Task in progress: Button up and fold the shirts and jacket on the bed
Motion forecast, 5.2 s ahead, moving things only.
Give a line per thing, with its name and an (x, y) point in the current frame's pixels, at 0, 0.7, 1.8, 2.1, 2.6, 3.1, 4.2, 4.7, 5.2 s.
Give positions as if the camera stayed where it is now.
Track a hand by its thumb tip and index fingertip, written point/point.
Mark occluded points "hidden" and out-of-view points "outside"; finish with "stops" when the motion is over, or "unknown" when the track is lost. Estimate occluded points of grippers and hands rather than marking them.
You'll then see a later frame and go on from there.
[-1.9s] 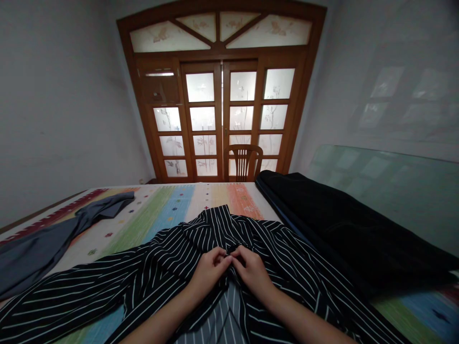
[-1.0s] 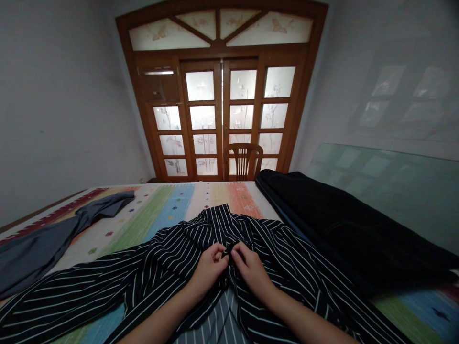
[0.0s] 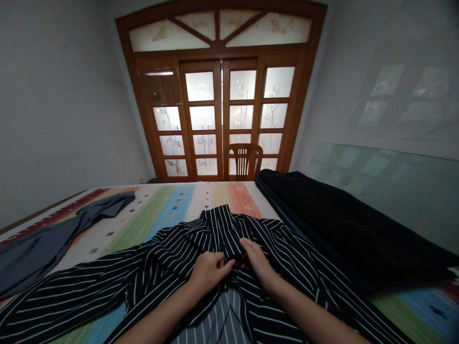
black shirt with white stripes: (228, 281) (226, 280) (228, 284) (228, 287) (227, 286) (227, 288) (224, 290) (225, 280) (221, 277)
left hand: (232, 261)/(221, 273) (214, 246)/(215, 242) (225, 253)/(222, 241) (224, 246)/(221, 235) (222, 236)/(219, 239) (217, 245)/(219, 239) (199, 220)/(197, 226) (198, 225)/(201, 209) (192, 216)/(188, 194)
right hand: (237, 239)/(238, 249) (237, 249)/(236, 251) (240, 251)/(240, 241) (231, 266)/(222, 249) (238, 241)/(234, 235) (244, 242)/(243, 235) (242, 239)/(237, 244) (251, 223)/(243, 217) (235, 248)/(233, 230)

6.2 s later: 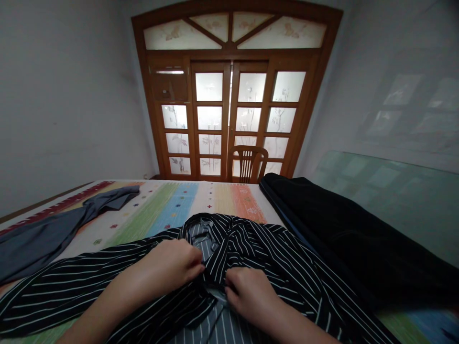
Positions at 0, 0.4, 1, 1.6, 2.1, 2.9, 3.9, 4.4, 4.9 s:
black shirt with white stripes: (219, 281) (223, 280) (225, 280) (226, 282) (221, 284) (221, 299) (226, 294) stops
left hand: (201, 264)/(194, 275) (202, 271)/(212, 269) (216, 247)/(213, 249) (221, 260)/(222, 257) (217, 255)/(214, 260) (229, 289)/(221, 292) (229, 289)/(220, 294) (228, 290)/(221, 296) (228, 295)/(213, 314)
right hand: (231, 287)/(229, 291) (243, 249)/(243, 254) (245, 244)/(245, 250) (242, 245)/(244, 251) (236, 253)/(238, 258) (231, 288)/(229, 285) (230, 289)/(232, 291) (227, 291)/(227, 289) (225, 298)/(221, 292)

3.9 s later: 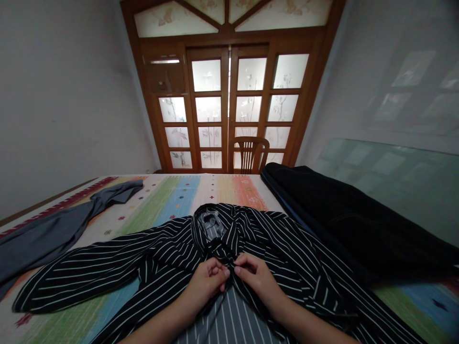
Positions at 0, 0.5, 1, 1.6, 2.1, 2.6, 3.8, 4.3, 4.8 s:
left hand: (232, 269)/(225, 274) (231, 270)/(225, 276) (231, 274)/(218, 290) (231, 267)/(215, 295) (232, 267)/(218, 289) (235, 272)/(225, 283) (225, 254)/(217, 265) (218, 285)/(209, 290) (216, 296)/(212, 291)
right hand: (234, 269)/(235, 271) (230, 270)/(230, 269) (229, 276)/(225, 272) (230, 277)/(226, 277) (232, 276)/(227, 272) (232, 273)/(238, 285) (230, 283)/(236, 286) (244, 272)/(245, 277) (263, 284)/(258, 284)

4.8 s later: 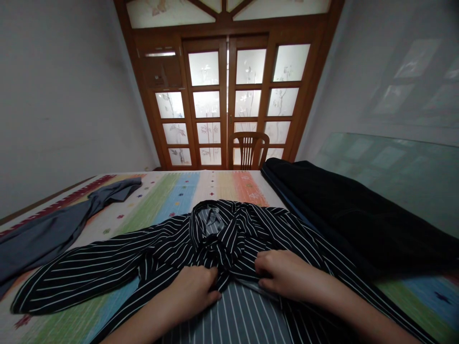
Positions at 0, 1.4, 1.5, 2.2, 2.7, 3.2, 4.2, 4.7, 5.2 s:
black shirt with white stripes: (227, 271) (227, 276) (229, 280) (236, 292) (233, 282) (233, 281) (231, 281) (232, 283) (232, 285)
left hand: (218, 294)/(214, 289) (226, 289)/(224, 297) (233, 285)/(227, 293) (250, 306)/(243, 315) (249, 304)/(243, 314) (251, 299)/(244, 313) (247, 302)/(242, 338) (245, 302)/(240, 335) (247, 308)/(238, 342)
right hand: (265, 282)/(261, 281) (257, 275)/(257, 283) (253, 271)/(255, 279) (248, 302)/(249, 311) (251, 303)/(249, 313) (244, 306)/(248, 310) (252, 317)/(249, 328) (250, 314)/(248, 315) (252, 314)/(251, 330)

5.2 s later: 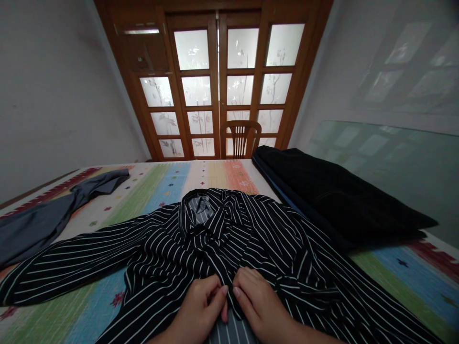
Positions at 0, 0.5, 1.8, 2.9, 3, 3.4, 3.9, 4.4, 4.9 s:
black shirt with white stripes: (219, 266) (221, 265) (228, 258) (214, 258) (213, 258) (216, 265) (217, 275) (214, 262) (215, 259)
left hand: (231, 284)/(222, 313) (225, 292)/(216, 310) (203, 210)/(201, 213) (191, 252)/(193, 251) (191, 253)/(193, 251) (220, 296)/(217, 298) (234, 295)/(225, 295) (230, 286)/(223, 289) (224, 276)/(218, 282)
right hand: (236, 289)/(235, 302) (234, 284)/(236, 301) (258, 238)/(252, 233) (237, 231)/(234, 229) (239, 229)/(236, 229) (265, 245)/(251, 229) (267, 294)/(263, 297) (260, 283)/(246, 278) (256, 267)/(244, 269)

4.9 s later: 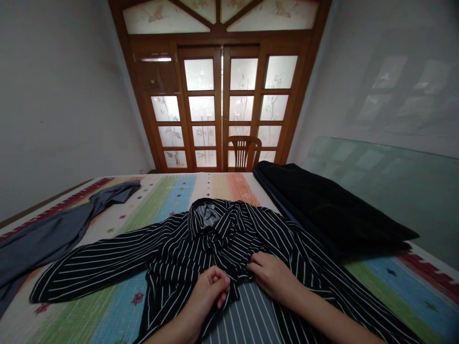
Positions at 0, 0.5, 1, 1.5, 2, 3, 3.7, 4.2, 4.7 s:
black shirt with white stripes: (224, 264) (229, 269) (230, 270) (231, 271) (231, 272) (230, 275) stops
left hand: (232, 277)/(227, 283) (246, 286)/(240, 290) (245, 295)/(241, 297) (251, 293)/(242, 299) (250, 290)/(242, 299) (246, 292)/(246, 305) (249, 295)/(247, 304) (248, 307)/(245, 315) (244, 298)/(245, 312)
right hand: (260, 272)/(249, 274) (248, 277)/(248, 288) (249, 288)/(243, 294) (247, 294)/(246, 298) (248, 293)/(247, 301) (250, 304)/(245, 303) (252, 302)/(248, 303) (251, 305)/(249, 313) (251, 300)/(243, 301)

